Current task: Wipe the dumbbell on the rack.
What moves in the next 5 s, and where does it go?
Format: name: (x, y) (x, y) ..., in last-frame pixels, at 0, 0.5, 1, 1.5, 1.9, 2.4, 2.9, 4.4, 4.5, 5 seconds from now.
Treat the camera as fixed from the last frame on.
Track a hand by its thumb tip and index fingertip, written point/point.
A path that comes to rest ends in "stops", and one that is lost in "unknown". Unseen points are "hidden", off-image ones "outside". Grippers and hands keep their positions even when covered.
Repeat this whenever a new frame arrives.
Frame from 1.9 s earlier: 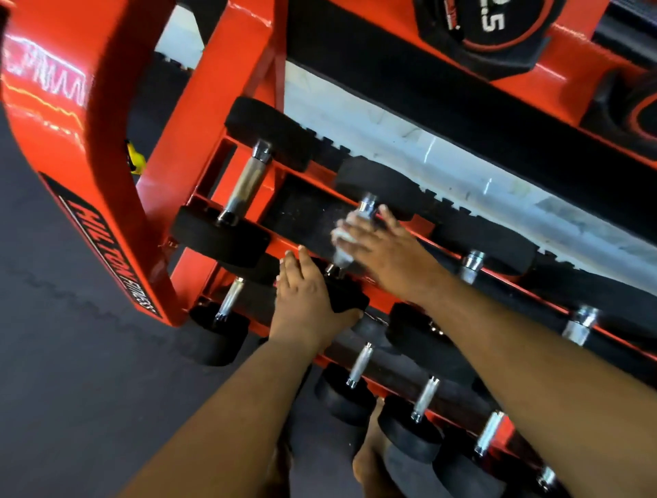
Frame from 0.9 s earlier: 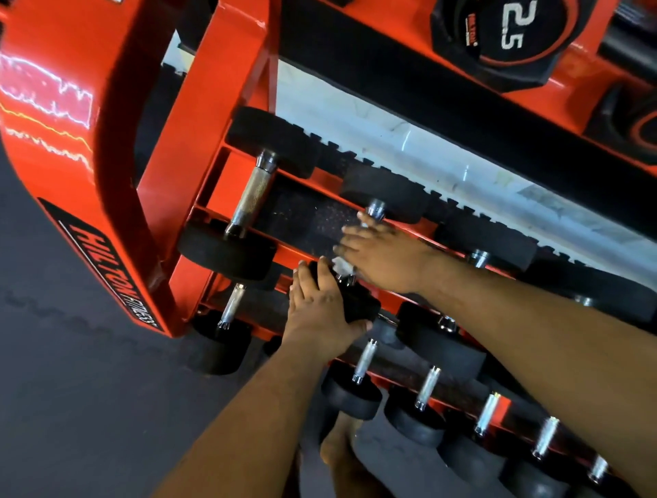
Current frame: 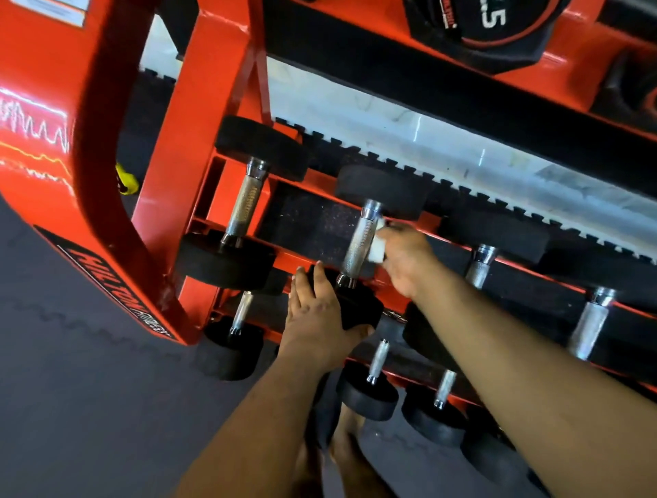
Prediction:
small white wipe: (377, 246) (352, 230) (368, 236) (347, 249) (367, 266) (347, 254) (379, 255) (347, 269) (346, 261) (353, 269)
left hand: (373, 323)/(313, 260) (373, 322)/(314, 258) (373, 323)/(314, 258) (372, 322)/(314, 257) (373, 323)/(315, 258) (374, 322)/(316, 259) (374, 323)/(314, 258) (372, 323)/(314, 257) (372, 322)/(314, 256) (356, 325)/(299, 262)
right hand: (376, 231)/(370, 226) (344, 231)/(345, 225) (348, 216)/(352, 220) (335, 251)/(338, 245) (353, 273)/(352, 279) (366, 290)/(338, 281) (374, 255)/(371, 246) (378, 270)/(341, 250) (374, 261)/(341, 239) (393, 284)/(352, 258)

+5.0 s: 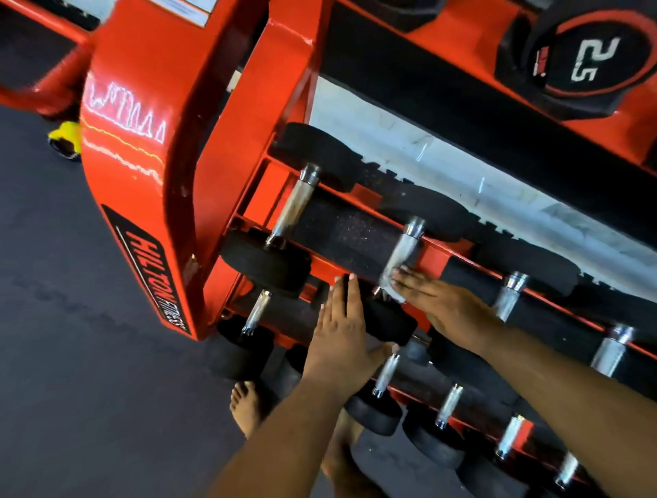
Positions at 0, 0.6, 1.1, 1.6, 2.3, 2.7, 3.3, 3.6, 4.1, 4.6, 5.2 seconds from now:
small white wipe: (393, 283) (287, 210) (288, 191) (303, 180) (299, 191) (297, 196) (297, 200) (289, 192) (293, 192) (301, 218) (278, 220)
left hand: (399, 338)/(348, 270) (299, 277)/(237, 221) (295, 278)/(239, 218) (293, 276)/(240, 219) (295, 281)/(242, 217) (295, 279)/(242, 217) (295, 278)/(242, 218) (293, 278)/(243, 218) (295, 278)/(244, 218) (295, 279)/(243, 220) (296, 283)/(242, 218)
right hand: (430, 301)/(396, 273) (285, 243)/(261, 228) (322, 217)/(284, 188) (314, 220)/(287, 188) (318, 266)/(292, 254) (301, 189)/(297, 182) (299, 192)/(301, 190) (289, 174)/(292, 178) (284, 193)/(284, 195) (303, 229)/(296, 210) (308, 231)/(277, 220)

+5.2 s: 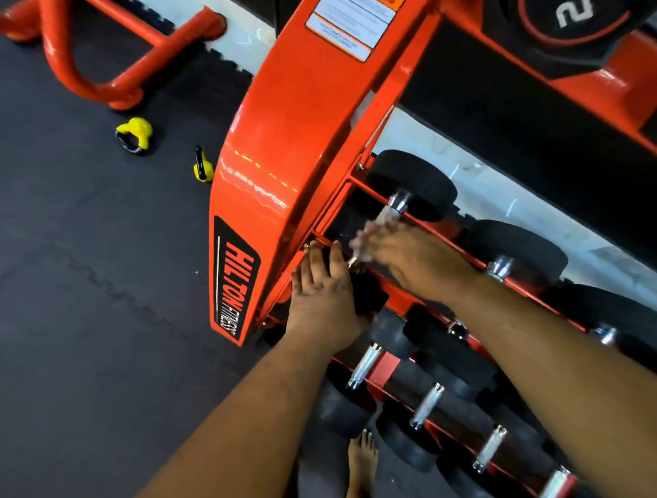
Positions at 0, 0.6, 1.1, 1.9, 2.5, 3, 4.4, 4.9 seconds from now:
small white wipe: (361, 242) (441, 344) outside hidden hidden hidden hidden hidden
left hand: (376, 309)/(329, 237) (421, 378)/(363, 324) outside unknown
right hand: (391, 256)/(360, 242) (452, 349)/(446, 308) outside unknown

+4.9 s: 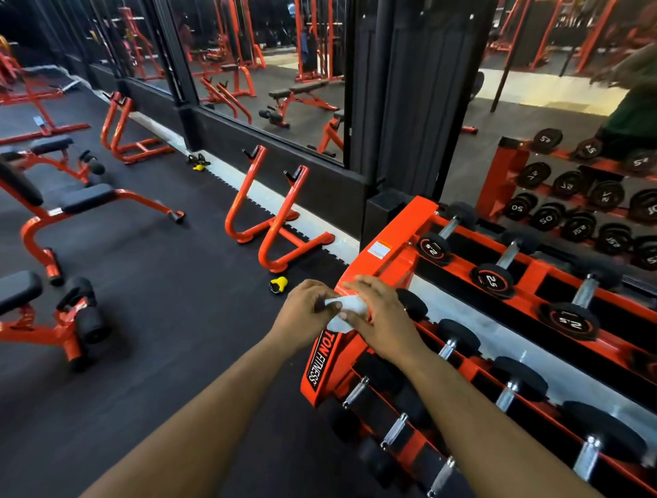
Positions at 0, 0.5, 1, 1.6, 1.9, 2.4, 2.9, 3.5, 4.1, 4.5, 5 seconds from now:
small white wipe: (346, 311) (361, 299) (338, 277) (357, 352) (357, 389) (345, 394) (354, 395) (349, 392) (357, 404) (354, 395) (357, 386)
left hand: (338, 304)/(338, 303) (352, 296)/(351, 303) (327, 273)/(326, 280) (335, 360)/(331, 352) (339, 399)/(329, 384) (346, 414)/(325, 394) stops
right hand: (343, 310)/(344, 286) (365, 299)/(365, 293) (344, 272)/(341, 270) (362, 352)/(360, 348) (361, 388)/(358, 381) (351, 395)/(344, 390) (364, 401)/(351, 389) (357, 393)/(349, 389) (358, 405)/(359, 399) (355, 393)/(352, 389) (356, 380)/(355, 382)

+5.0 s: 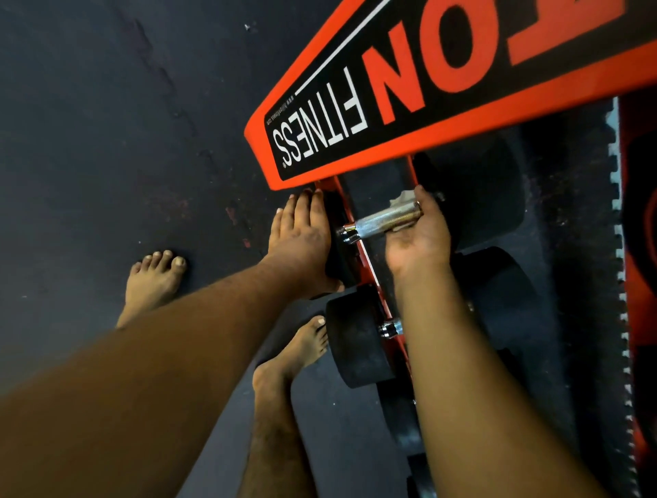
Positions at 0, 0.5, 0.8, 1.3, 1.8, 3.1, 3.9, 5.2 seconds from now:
small white wipe: (403, 208) (400, 228) (387, 231) (379, 219) (370, 249) (378, 218) (395, 217) (369, 275)
left hand: (344, 285)/(312, 189) (346, 284)/(313, 188) (347, 286)/(312, 188) (348, 289)/(312, 187) (347, 289)/(311, 188) (347, 289)/(313, 188) (348, 288)/(313, 188) (358, 315)/(331, 250)
right hand: (408, 192)/(405, 196) (401, 200)/(399, 202) (386, 208)/(386, 209) (386, 200)/(377, 203) (367, 246)/(364, 236) (376, 251)/(353, 216) (395, 207)/(395, 202) (387, 288)/(367, 259)

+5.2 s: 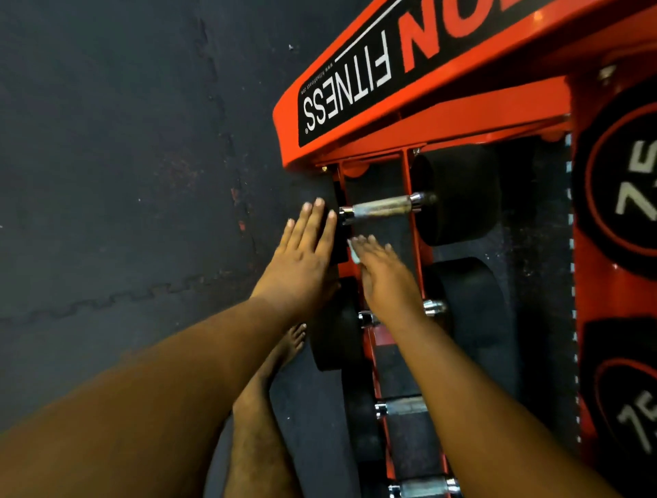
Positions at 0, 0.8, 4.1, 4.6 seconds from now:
small white wipe: (355, 252) (393, 309) (371, 335) (365, 320)
left hand: (341, 279)/(329, 208) (357, 368)/(343, 278) stops
right hand: (370, 266)/(356, 238) (390, 323)/(391, 294) (369, 335)/(360, 325) (374, 349)/(361, 320)

